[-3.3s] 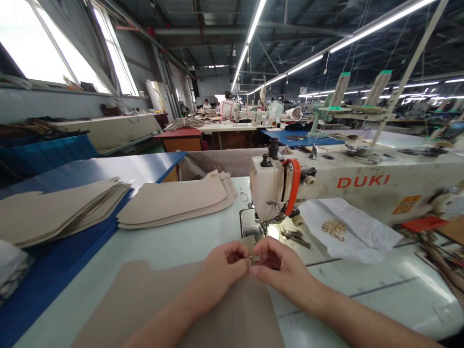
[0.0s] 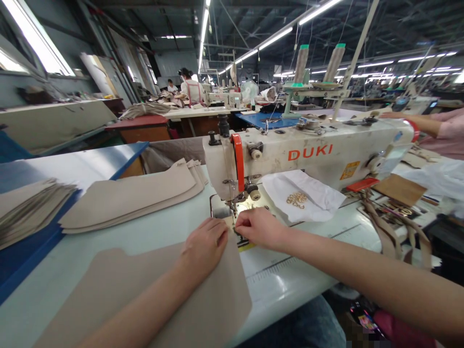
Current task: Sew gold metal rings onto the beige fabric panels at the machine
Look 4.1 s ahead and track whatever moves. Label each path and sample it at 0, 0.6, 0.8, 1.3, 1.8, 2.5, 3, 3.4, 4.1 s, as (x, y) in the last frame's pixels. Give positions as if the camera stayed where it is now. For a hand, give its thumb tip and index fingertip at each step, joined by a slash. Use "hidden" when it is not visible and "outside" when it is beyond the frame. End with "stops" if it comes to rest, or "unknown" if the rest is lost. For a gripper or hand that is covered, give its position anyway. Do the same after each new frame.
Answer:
beige fabric panel: (152, 295) (159, 281) (163, 275) (171, 269) (171, 268) (155, 288) (170, 265) (177, 249) (177, 249)
left hand: (226, 232)/(229, 237) (228, 229)/(229, 237) (228, 229)/(230, 236) (231, 229)/(232, 233) (231, 228)/(233, 233) (229, 235)/(235, 234) (234, 223)/(239, 224) (234, 217)/(238, 219) (233, 217)/(238, 216)
right hand: (241, 232)/(242, 239) (234, 254)/(234, 254) (235, 257)/(237, 257) (236, 259)/(238, 258) (235, 259)/(238, 258) (235, 249)/(234, 247) (240, 238)/(241, 236) (240, 232)/(239, 230) (239, 231)/(238, 228)

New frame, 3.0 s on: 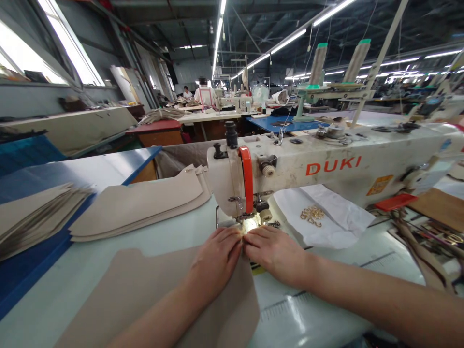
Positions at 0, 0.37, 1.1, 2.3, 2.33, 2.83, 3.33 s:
beige fabric panel: (167, 298) (176, 277) (177, 277) (178, 279) (179, 278) (174, 279) (169, 287)
left hand: (242, 242)/(247, 243) (241, 234)/(246, 236) (241, 235)/(246, 233) (235, 241)/(242, 231) stops
right hand: (248, 259)/(250, 256) (248, 251)/(247, 249) (247, 250)/(246, 247) (247, 262)/(250, 261) (247, 261)/(250, 261) (247, 258)/(249, 257) (248, 257)/(247, 255)

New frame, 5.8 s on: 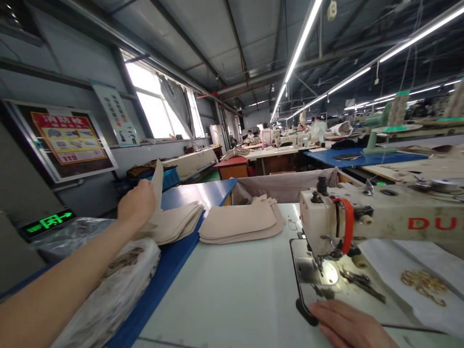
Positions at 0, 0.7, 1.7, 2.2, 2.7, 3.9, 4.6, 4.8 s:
beige fabric panel: (154, 198) (231, 324) outside (247, 347) outside (250, 299) stops
small beige fabric tab: hidden hidden hidden hidden (119, 258) (304, 264) (310, 270) (313, 274)
left hand: (154, 188)/(148, 192) (288, 297)/(291, 299) (136, 258)/(143, 254) (109, 278)/(97, 292) (126, 254)/(133, 246) (302, 268)/(301, 267) (309, 274)/(310, 271) (313, 280)/(316, 281)

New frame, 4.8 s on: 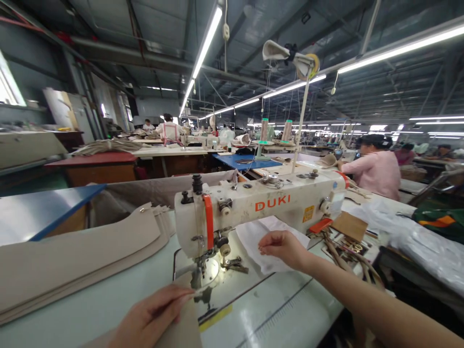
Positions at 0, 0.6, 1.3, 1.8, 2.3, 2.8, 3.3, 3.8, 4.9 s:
gold metal ring: (260, 247) (191, 308) (191, 307) (188, 304) (185, 305) (178, 317) (179, 317) (178, 325) (178, 320)
small beige fabric tab: (190, 294) (182, 311) (184, 309) (181, 307) (177, 311) (172, 320) (172, 322) (171, 329) (183, 317)
left hand: (187, 301)/(195, 299) (173, 316)/(182, 315) (178, 310)/(184, 312) (177, 306)/(182, 310) (177, 307)/(177, 314) (178, 309)/(171, 320) (183, 318)/(177, 323) (181, 325)/(178, 326) (175, 327)/(175, 325)
right hand: (258, 250)/(259, 251) (194, 325)/(195, 309) (186, 321)/(191, 310) (185, 311)/(189, 309) (183, 311)/(187, 301) (176, 319)/(185, 314) (175, 322)/(185, 317) (173, 329)/(188, 319) (188, 321)/(191, 329)

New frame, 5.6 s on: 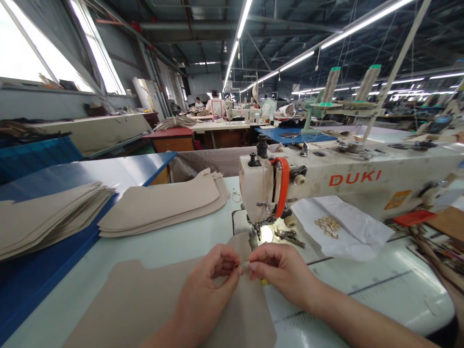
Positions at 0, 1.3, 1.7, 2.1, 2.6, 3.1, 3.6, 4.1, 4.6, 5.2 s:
beige fabric panel: (167, 304) (172, 332) (173, 334) (174, 330) (176, 320) (181, 316) (183, 314) (175, 320) (171, 327) (199, 280)
gold metal ring: (240, 268) (248, 261) hidden hidden hidden hidden hidden hidden hidden hidden
small beige fabric tab: (246, 266) (253, 259) (255, 256) (255, 260) (255, 264) (257, 263) (256, 264) (255, 258) (254, 258) hidden
left hand: (241, 270)/(239, 266) (244, 270)/(250, 262) (252, 262)/(255, 271) (251, 262)/(255, 271) (251, 260)/(254, 270) (255, 260)/(258, 267) (255, 260)/(258, 267) (254, 262)/(259, 267) (251, 264)/(258, 266) (260, 236)/(262, 238)
right hand: (248, 269)/(249, 270) (256, 264)/(260, 267) (256, 259)/(260, 263) (279, 306)/(271, 303) (261, 297)/(258, 296) (262, 297)/(259, 297) (262, 297)/(258, 296) (260, 285)/(257, 278) (260, 282)/(259, 280) (267, 253)/(265, 253)

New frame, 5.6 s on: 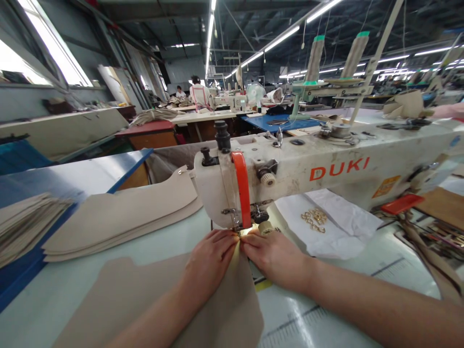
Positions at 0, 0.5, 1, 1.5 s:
beige fabric panel: (165, 303) (157, 318) (154, 320) (159, 305)
left hand: (237, 241)/(242, 242) (235, 245)/(242, 243) (236, 252)/(241, 243) (237, 249)/(239, 239)
right hand: (248, 255)/(245, 254) (248, 265)/(245, 263) (249, 273)/(247, 270) (248, 268)/(249, 268)

